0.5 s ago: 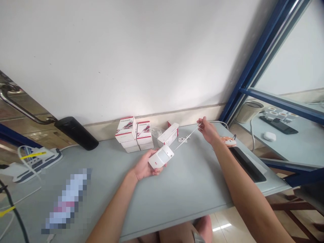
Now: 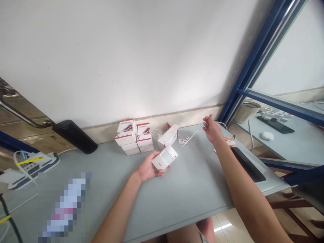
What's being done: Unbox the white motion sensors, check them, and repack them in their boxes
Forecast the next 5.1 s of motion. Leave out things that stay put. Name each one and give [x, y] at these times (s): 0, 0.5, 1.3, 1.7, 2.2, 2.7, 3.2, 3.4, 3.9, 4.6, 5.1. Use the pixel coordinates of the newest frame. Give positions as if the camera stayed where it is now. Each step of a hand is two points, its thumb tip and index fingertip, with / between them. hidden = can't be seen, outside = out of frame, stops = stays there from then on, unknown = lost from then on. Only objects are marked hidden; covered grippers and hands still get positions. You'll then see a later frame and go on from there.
white motion sensor with antenna: [165, 158] [165, 157] [160, 157] [159, 156] [157, 155] [154, 154] [144, 148] [145, 148] [149, 150] [153, 151] [154, 151]
clear plastic bag: [157, 134] [157, 134] [157, 134] [157, 134] [157, 134] [157, 134] [157, 134] [157, 133] [170, 121] [166, 133] [167, 131]
left hand: [161, 152]/[169, 159] [162, 152]/[169, 158] [156, 152]/[164, 154] [155, 151]/[163, 150] [152, 150]/[162, 151] [149, 149]/[159, 151] [140, 147]/[148, 147] [142, 148]/[150, 147] [145, 149]/[152, 148] [149, 149]/[159, 149] [150, 149]/[160, 149]
right hand: [208, 112]/[206, 119] [209, 111]/[207, 117] [199, 117]/[202, 120] [185, 122]/[186, 127] [177, 130]/[176, 134] [166, 142]/[163, 143] [163, 147]/[158, 139] [161, 149]/[156, 142] [185, 124]/[180, 120] [183, 124]/[174, 126] [188, 121]/[177, 123]

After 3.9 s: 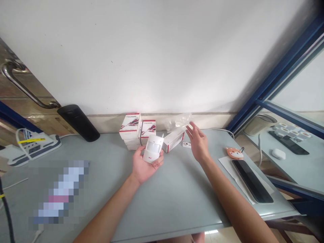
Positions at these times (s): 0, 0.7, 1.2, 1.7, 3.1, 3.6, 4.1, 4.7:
white motion sensor with antenna: [153, 149] [157, 151] [158, 151] [160, 152] [172, 151] [171, 151] [170, 151] [165, 144]
clear plastic bag: [178, 122] [171, 133] [173, 132] [168, 139] [172, 148] [171, 149] [170, 149] [161, 142]
left hand: [149, 147]/[157, 148] [153, 148]/[164, 150] [154, 149]/[165, 150] [155, 149]/[165, 152] [168, 162]/[167, 146] [174, 162]/[168, 147] [174, 162]/[169, 151] [160, 147]/[162, 145]
right hand: [194, 127]/[189, 122] [193, 127]/[182, 128] [198, 125]/[185, 125] [190, 129]/[178, 130] [175, 162]/[174, 156] [172, 162]/[170, 156] [171, 167]/[175, 162] [178, 141]/[177, 142]

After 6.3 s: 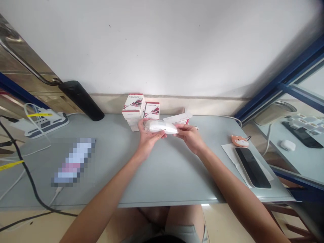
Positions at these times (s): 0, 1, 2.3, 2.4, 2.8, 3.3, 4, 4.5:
white motion sensor with antenna: [162, 127] [167, 133] [171, 131] [177, 128] [204, 110] [197, 113] [186, 121] [182, 125]
clear plastic bag: [161, 127] [166, 133] [171, 129] [178, 126] [203, 109] [197, 113] [186, 120] [183, 123]
white and red sensor box: [179, 119] [179, 119] [179, 119] [179, 119] [180, 120] [175, 128] [169, 134] [170, 136]
left hand: [165, 132]/[152, 119] [166, 131]/[164, 128] [183, 118]/[172, 124] [190, 123]/[182, 122] [180, 123]/[180, 113] [170, 130]/[170, 119] [165, 138]/[164, 125] [166, 138]/[162, 126]
right hand: [175, 130]/[174, 128] [179, 128]/[178, 127] [168, 141]/[170, 117] [171, 135]/[170, 117] [196, 116]/[214, 99] [188, 120]/[205, 99] [177, 132]/[190, 108] [180, 131]/[183, 111]

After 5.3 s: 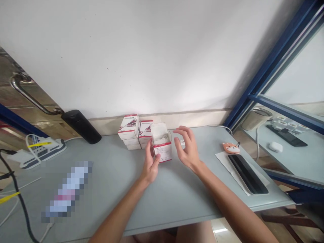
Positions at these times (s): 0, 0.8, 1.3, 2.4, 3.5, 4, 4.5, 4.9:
small white mounting bracket: [182, 144] [182, 130] [165, 144] [168, 146] [170, 143] [165, 140] [163, 140] [163, 143]
left hand: [159, 154]/[151, 139] [162, 156]/[154, 141] [162, 159]/[155, 144] [161, 158]/[166, 146] [164, 157]/[169, 150] [162, 154]/[163, 143] [161, 152]/[161, 142] [160, 153]/[159, 145]
right hand: [176, 140]/[173, 133] [183, 133]/[180, 130] [170, 148]/[165, 145] [169, 148]/[169, 132] [177, 143]/[170, 140] [173, 145]/[166, 137] [170, 148]/[166, 139] [169, 147]/[170, 132]

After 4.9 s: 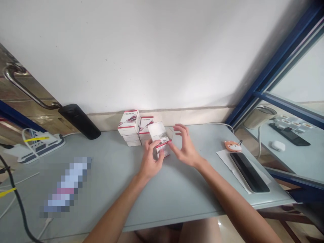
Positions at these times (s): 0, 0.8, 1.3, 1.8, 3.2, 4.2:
white and red sensor box: [162, 144] [167, 149] [164, 151] [158, 132] [173, 125] [210, 118]
stack of white and red boxes: [137, 132] [137, 132] [137, 132] [137, 132] [164, 135] [198, 125]
white and red sensor box: [129, 122] [129, 122] [129, 122] [129, 122] [156, 123] [193, 116]
left hand: [161, 150]/[161, 142] [164, 153]/[156, 142] [162, 151]/[159, 140] [130, 143]/[121, 135] [152, 142]/[146, 128] [196, 139]/[185, 120]
right hand: [171, 144]/[172, 128] [172, 142]/[169, 141] [167, 147]/[166, 138] [163, 141]/[167, 128] [180, 128]/[177, 121] [221, 124]/[215, 124]

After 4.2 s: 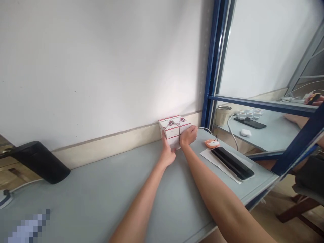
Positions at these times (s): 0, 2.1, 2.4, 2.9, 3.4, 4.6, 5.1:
white and red sensor box: [169, 126] [170, 126] [170, 126] [170, 126] [168, 126] [135, 149] [126, 153]

